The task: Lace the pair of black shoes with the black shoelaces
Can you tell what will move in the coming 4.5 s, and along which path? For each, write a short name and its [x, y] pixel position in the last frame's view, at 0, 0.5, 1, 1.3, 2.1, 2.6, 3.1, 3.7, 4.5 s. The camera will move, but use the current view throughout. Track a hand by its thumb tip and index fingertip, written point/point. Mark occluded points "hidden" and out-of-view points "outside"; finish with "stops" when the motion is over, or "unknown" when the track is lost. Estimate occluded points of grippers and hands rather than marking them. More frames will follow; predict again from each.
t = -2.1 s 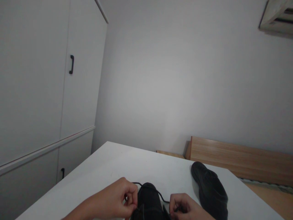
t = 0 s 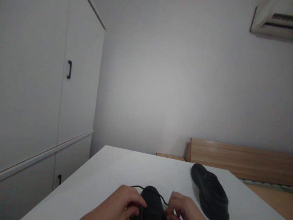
black shoe: [152, 207] [155, 207] outside outside outside outside [155, 214] [154, 219] [154, 219]
black shoelace: [158, 194] [160, 197] [155, 200] [162, 209] [156, 186] [174, 168] [172, 155] [175, 155] [167, 203]
left hand: [136, 214]/[147, 209] [145, 216]/[142, 217] [149, 198]/[151, 202] [155, 186]/[156, 186] [144, 184]/[145, 183] [156, 180]/[160, 208] outside/[168, 215] [177, 160]/[176, 155] [107, 146]/[109, 148]
right hand: [174, 219]/outside [162, 216]/outside [161, 200]/[154, 198] [151, 185]/[157, 184] [158, 178]/[158, 180] [183, 111]/[183, 113] [187, 91]/[189, 91] [182, 102]/[183, 104] [237, 174]/[240, 176]

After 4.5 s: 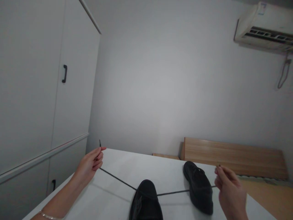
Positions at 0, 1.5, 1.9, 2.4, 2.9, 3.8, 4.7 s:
black shoe: [146, 204] [146, 196] [147, 196] [149, 196] [150, 198] [145, 212] [145, 212]
black shoelace: [158, 195] [156, 196] [157, 196] [157, 196] [157, 192] [156, 180] [156, 191]
left hand: [104, 147]/[106, 149] [132, 202]/[136, 206] [132, 202]/[142, 200] [143, 214]/[146, 209] [141, 205]/[144, 205] [157, 148]/[158, 153] [139, 146]/[140, 147]

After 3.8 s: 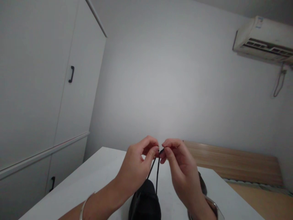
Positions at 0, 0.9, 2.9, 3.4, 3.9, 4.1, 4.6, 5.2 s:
black shoe: [146, 204] [146, 204] [148, 195] [148, 195] [148, 195] [148, 196] [147, 192] [147, 192]
black shoelace: [157, 174] [157, 185] [154, 196] [152, 196] [150, 195] [153, 185] [158, 177] [155, 171]
left hand: [159, 147]/[160, 152] [143, 145]/[143, 147] [137, 199]/[147, 197] unknown
right hand: [167, 147]/[164, 148] [185, 156]/[182, 155] [162, 209]/[162, 207] unknown

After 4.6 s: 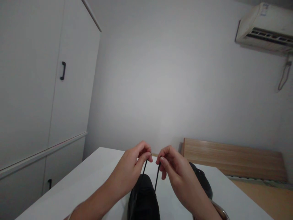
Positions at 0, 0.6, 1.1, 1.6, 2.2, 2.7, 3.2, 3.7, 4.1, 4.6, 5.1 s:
black shoe: [144, 200] [144, 200] [144, 200] [144, 200] [145, 202] [145, 201] [148, 201] [148, 204] [147, 208] stops
black shoelace: [156, 183] [153, 176] [150, 182] [155, 198] [150, 199] [147, 198] [149, 197] [150, 200] [150, 200] [152, 196] [151, 196]
left hand: [150, 152]/[150, 159] [154, 160]/[155, 159] [146, 164]/[144, 166] [132, 183]/[130, 187] [132, 203]/[137, 214] [134, 207]/[143, 210] [140, 215]/[146, 216] [139, 207]/[145, 206] [143, 201]/[148, 203] [155, 188]/[153, 186] [153, 190]/[152, 196]
right hand: [159, 156]/[158, 162] [151, 160]/[152, 161] [162, 159]/[163, 160] [168, 194]/[168, 195] [161, 207]/[160, 208] [157, 216]/[148, 204] [163, 214]/[152, 212] [163, 213]/[152, 210] [161, 212]/[152, 210] [153, 178]/[154, 182] [159, 181]/[152, 181]

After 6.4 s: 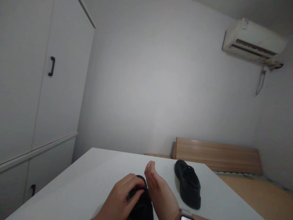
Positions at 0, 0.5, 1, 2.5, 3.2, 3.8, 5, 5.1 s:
black shoelace: [146, 193] [143, 188] [143, 188] [143, 193] [143, 191] [144, 201] stops
left hand: [141, 190]/[144, 191] [140, 187]/[143, 184] [141, 186]/[140, 187] [142, 188]/[141, 189] [145, 191]/[143, 197] [137, 204]/[137, 202] [138, 203]/[136, 213] [139, 204]/[136, 212]
right hand: [154, 179]/[148, 172] [142, 178]/[137, 186] [143, 186]/[142, 191] [154, 181]/[152, 187] [147, 190]/[145, 196] [149, 204]/[146, 203] [152, 198]/[147, 196] [151, 198]/[147, 197]

